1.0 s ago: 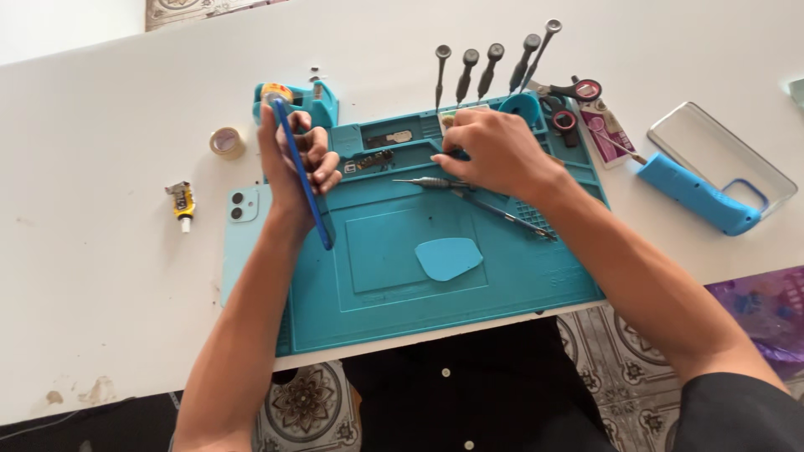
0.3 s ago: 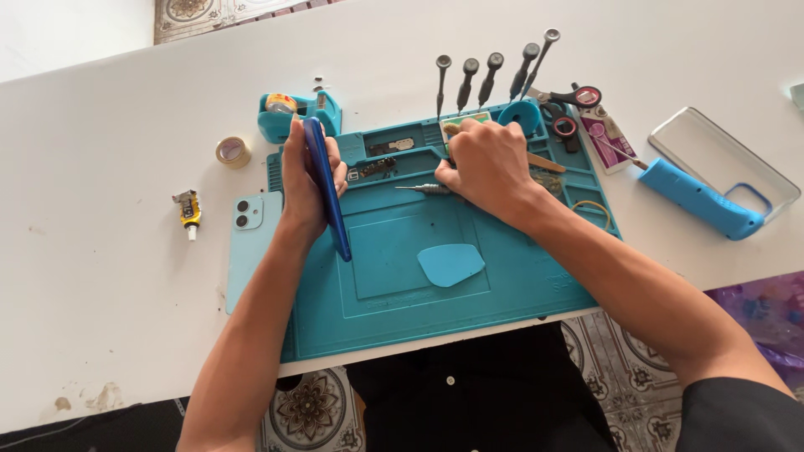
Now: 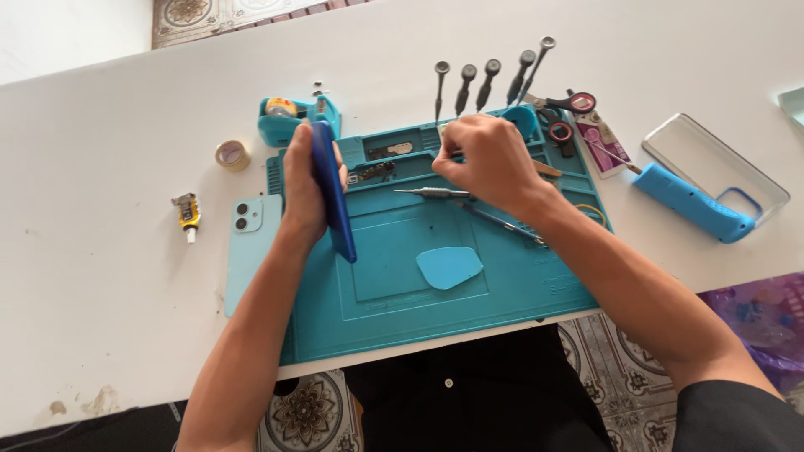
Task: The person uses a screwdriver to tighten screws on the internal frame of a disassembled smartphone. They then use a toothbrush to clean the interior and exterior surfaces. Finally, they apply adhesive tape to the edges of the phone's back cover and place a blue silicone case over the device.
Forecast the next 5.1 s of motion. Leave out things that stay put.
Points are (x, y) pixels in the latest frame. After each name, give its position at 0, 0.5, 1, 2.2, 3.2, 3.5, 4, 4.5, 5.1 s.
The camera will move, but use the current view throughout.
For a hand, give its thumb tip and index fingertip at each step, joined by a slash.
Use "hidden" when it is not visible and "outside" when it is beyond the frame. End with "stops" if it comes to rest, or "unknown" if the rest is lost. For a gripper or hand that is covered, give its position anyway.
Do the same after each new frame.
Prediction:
dark blue smartphone: (334, 191) (357, 193) (368, 204) (384, 216) (377, 209) (379, 210) (380, 210) (375, 202) (373, 207)
tiny metal pin: hidden hidden hidden (419, 186) (405, 166) (405, 168) (406, 168) (404, 169) (422, 188)
left hand: (300, 126)/(327, 155) (361, 138)/(360, 140) (382, 152)/(377, 158) (398, 164)/(399, 164) (385, 153)/(384, 156) (388, 156)/(384, 160) (391, 155)/(387, 158) (389, 159)/(381, 155) (399, 177)/(388, 161)
right hand: (441, 154)/(451, 152) (429, 179)/(438, 184) (429, 173)/(431, 165) (424, 176)/(417, 169) (417, 164)/(411, 159) (413, 167)/(406, 162) (413, 168)/(405, 161) (427, 174)/(406, 165) (446, 184)/(431, 181)

